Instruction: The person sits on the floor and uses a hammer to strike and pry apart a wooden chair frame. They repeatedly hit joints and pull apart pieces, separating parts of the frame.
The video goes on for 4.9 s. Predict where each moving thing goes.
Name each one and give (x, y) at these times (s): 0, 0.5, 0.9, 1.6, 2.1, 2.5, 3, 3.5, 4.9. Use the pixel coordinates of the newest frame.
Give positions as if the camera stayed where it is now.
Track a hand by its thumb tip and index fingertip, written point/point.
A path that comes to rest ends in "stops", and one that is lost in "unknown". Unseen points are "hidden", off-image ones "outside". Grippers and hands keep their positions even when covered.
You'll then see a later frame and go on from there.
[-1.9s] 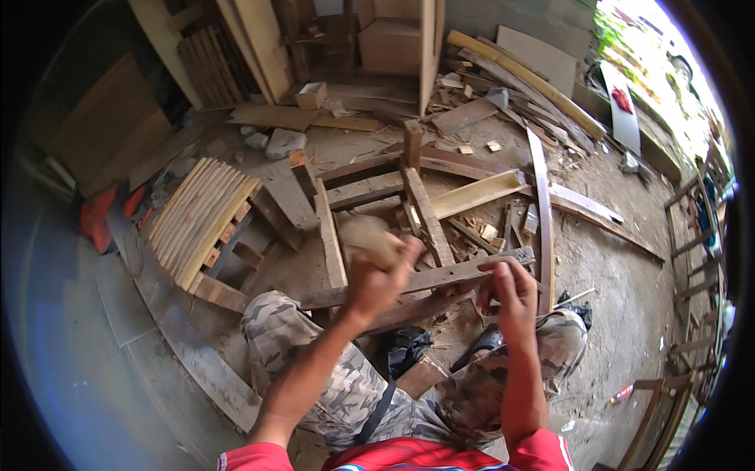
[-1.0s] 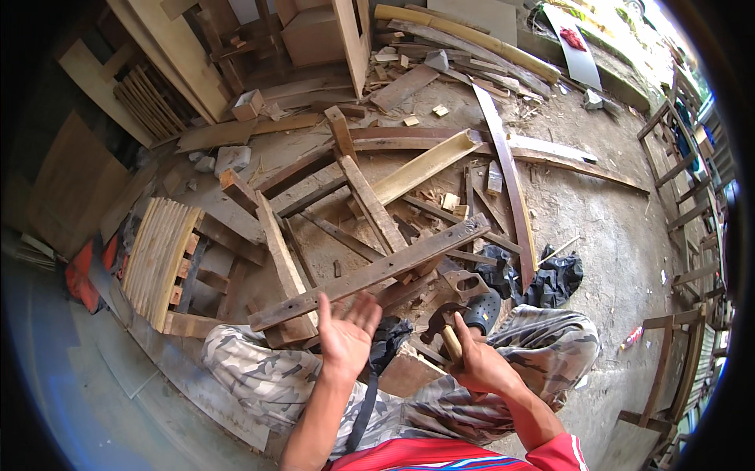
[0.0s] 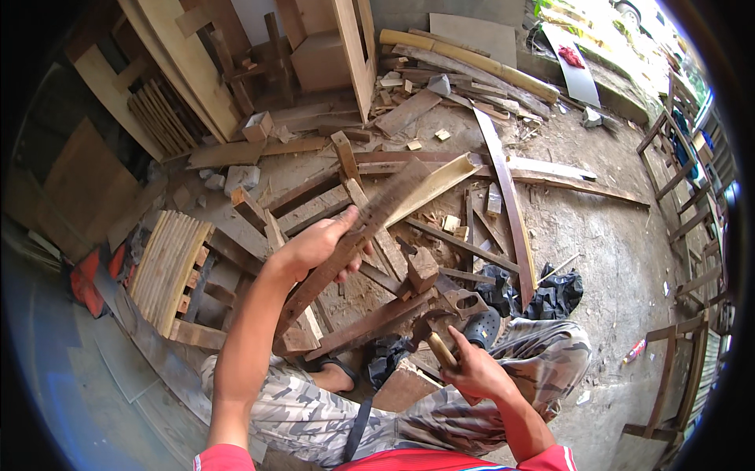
dark wooden rail with nail holes: (348, 247) (364, 292) (365, 297) stops
claw hammer: (442, 350) (447, 342) (454, 338) (463, 355) (488, 302) (432, 310) (447, 270) (466, 253) (447, 287)
left hand: (355, 207)/(364, 253) (401, 253)/(394, 291) (381, 275)/(367, 279) (370, 307)/(359, 284) (357, 304)/(357, 291) (354, 301)/(356, 291) (357, 303)/(358, 291) (380, 307)/(357, 286) (353, 307)/(355, 298)
right hand: (448, 372)/(456, 327) (440, 369)/(449, 323) (455, 365)/(453, 326) (461, 384)/(468, 345) (474, 313)/(482, 288) (443, 313)/(435, 286) (452, 285)/(454, 255) (463, 280)/(471, 258) (482, 274)/(452, 285)

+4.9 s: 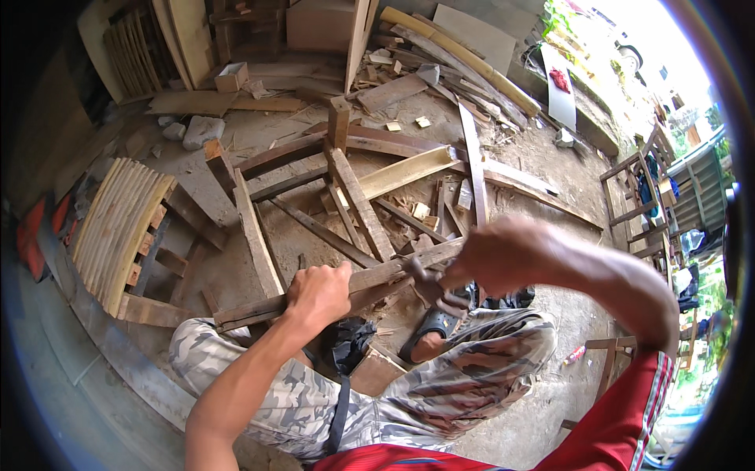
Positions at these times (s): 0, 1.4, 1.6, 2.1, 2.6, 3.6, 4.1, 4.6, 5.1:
claw hammer: (451, 280) (399, 229) (440, 244) (416, 217) (392, 225) (466, 242) (418, 274) (382, 296) (395, 277)
left hand: (337, 289)/(338, 279) (339, 286)/(339, 276) (334, 287)/(335, 276) (338, 279)/(338, 272) (355, 300)/(346, 279) (373, 288)/(337, 280) (369, 293)/(339, 279) (356, 289)/(340, 273) (363, 284)/(344, 273)
right hand: (489, 273)/(453, 279) (431, 237)/(424, 232) (465, 249)/(438, 245) (427, 222)/(434, 214) (425, 239)/(423, 234) (472, 272)/(476, 231) (423, 311)/(424, 268) (396, 330)/(399, 284) (398, 316)/(404, 276)

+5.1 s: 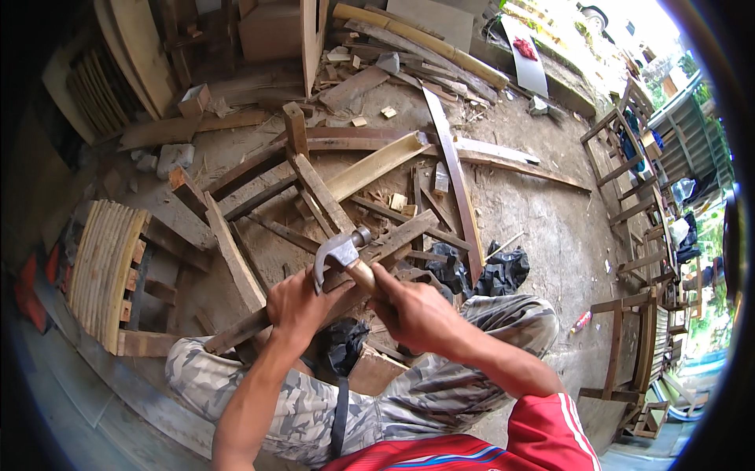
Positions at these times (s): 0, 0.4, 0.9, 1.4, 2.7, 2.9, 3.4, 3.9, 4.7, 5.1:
claw hammer: (363, 277) (362, 279) (421, 221) (386, 206) (413, 247) (412, 240) (408, 205) (370, 200) (392, 225) (402, 235)
left hand: (339, 288)/(317, 280) (346, 290)/(318, 279) (354, 286)/(325, 277) (353, 290)/(332, 275) (334, 289)/(317, 283) (326, 291)/(320, 283) (354, 287)/(325, 265) (361, 274)/(338, 259) (343, 274)/(334, 263) (339, 271)/(334, 269)
right hand: (373, 316)/(373, 274) (377, 318)/(376, 272) (434, 261)/(427, 213) (429, 229)/(379, 208) (441, 276)/(414, 241) (435, 270)/(416, 229) (444, 237)/(412, 200) (416, 209)/(375, 208) (443, 252)/(392, 223) (449, 268)/(407, 227)

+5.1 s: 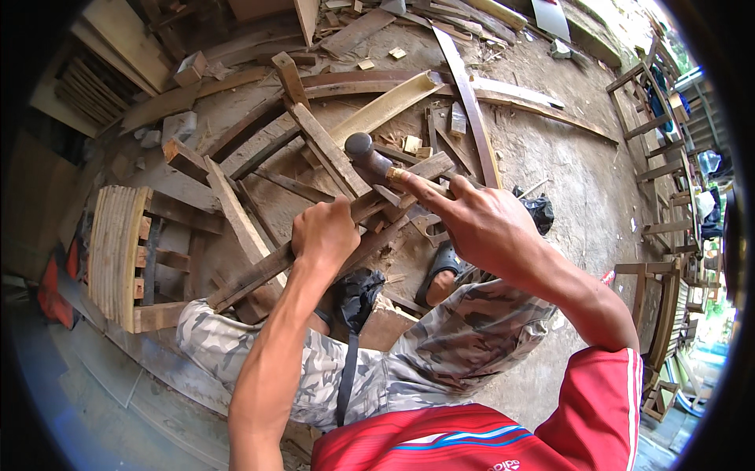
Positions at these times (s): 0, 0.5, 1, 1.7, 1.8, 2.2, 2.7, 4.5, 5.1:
dark wooden rail with nail holes: (330, 228) (330, 224) (326, 227) (313, 217) (316, 216) (320, 230) (324, 235) (362, 190) (360, 187)
claw hammer: (401, 179) (420, 197) (430, 209) (395, 191) (395, 183) (399, 179) (487, 211) (446, 228) (466, 211)
left hand: (341, 220)/(337, 218) (342, 221)/(339, 215) (339, 218)/(342, 215) (329, 212)/(323, 202) (332, 218)/(325, 207) (354, 228)/(336, 218) (372, 227)/(344, 209) (358, 206)/(352, 182) (356, 204)/(349, 181)
right hand: (457, 216)/(405, 170) (459, 232)/(420, 190) (451, 237)/(423, 202) (421, 225)/(393, 184) (427, 218)/(392, 177) (434, 216)/(400, 169) (470, 241)/(480, 204) (445, 248)/(452, 224) (459, 232)/(471, 219)

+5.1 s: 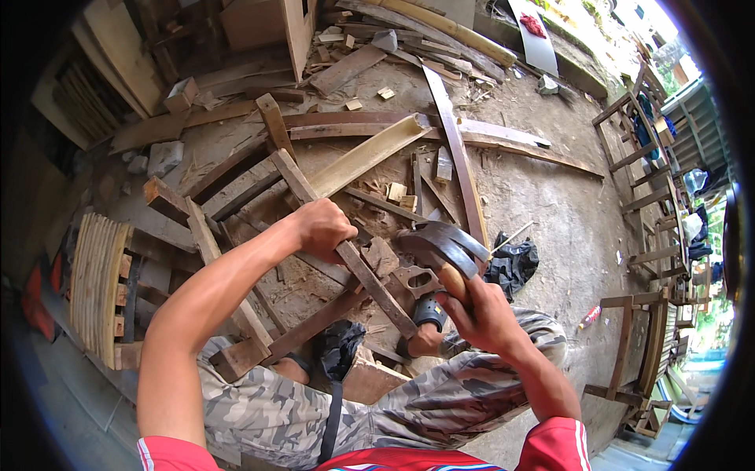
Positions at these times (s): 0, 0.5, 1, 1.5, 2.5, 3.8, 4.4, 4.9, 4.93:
dark wooden rail with nail holes: (343, 245) (290, 229) (295, 207) (324, 173) (338, 179) (321, 175) (329, 179) (322, 181) (320, 184)
claw hammer: (452, 279) (445, 276) (408, 274) (400, 278) (421, 277) (428, 275) (428, 274) (423, 261) (422, 264)
left hand: (339, 261)/(333, 238) (336, 290)/(311, 243) (354, 282)/(335, 236) (352, 196)/(345, 180) (350, 225)/(358, 201) (335, 229)/(350, 207) (339, 235)/(355, 210) (329, 236)/(348, 208) (331, 235)/(349, 207)
right hand: (444, 301)/(457, 286) (416, 311)/(437, 289) (378, 298)/(395, 284) (369, 288)/(384, 283) (419, 299)/(433, 290) (424, 301)/(438, 287) (425, 301)/(433, 286) stops

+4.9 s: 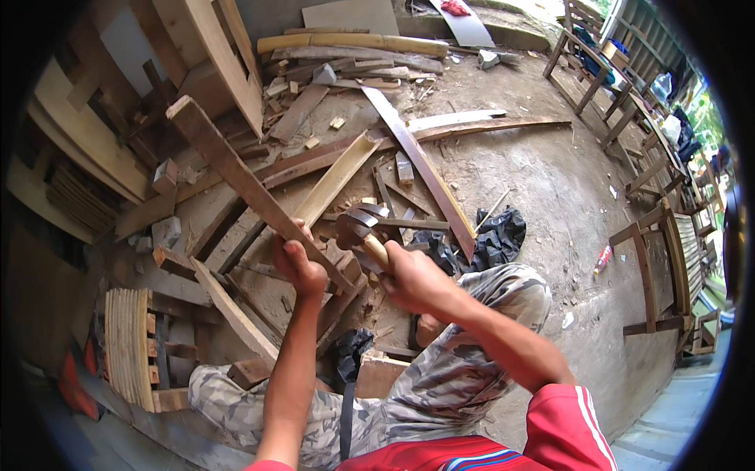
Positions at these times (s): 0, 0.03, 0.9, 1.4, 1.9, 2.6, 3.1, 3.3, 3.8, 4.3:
dark wooden rail with nail holes: (269, 210) (268, 212) (246, 228) (227, 286) (264, 291) (268, 311) (275, 318) (288, 318) (294, 318) (296, 318)
claw hammer: (375, 250) (375, 253) (404, 249) (400, 241) (391, 233) (385, 223) (384, 224) (385, 228) (382, 227) (399, 239)
left hand: (282, 246)/(298, 225) (282, 244)/(299, 224) (252, 250)/(275, 229) (187, 299)/(199, 284) (235, 296)/(239, 288) (245, 310)/(252, 307) (261, 325)/(254, 312) (273, 322)/(269, 314) (297, 309)/(323, 306) (312, 326)/(285, 308)
right hand: (385, 281)/(389, 265) (385, 281)/(389, 266) (399, 273)/(408, 265) (378, 255)/(391, 261) (369, 240)/(382, 247) (353, 233)/(373, 236) (361, 234)/(375, 237) (358, 236)/(376, 239) (362, 237)/(372, 241) (388, 244)/(392, 248)

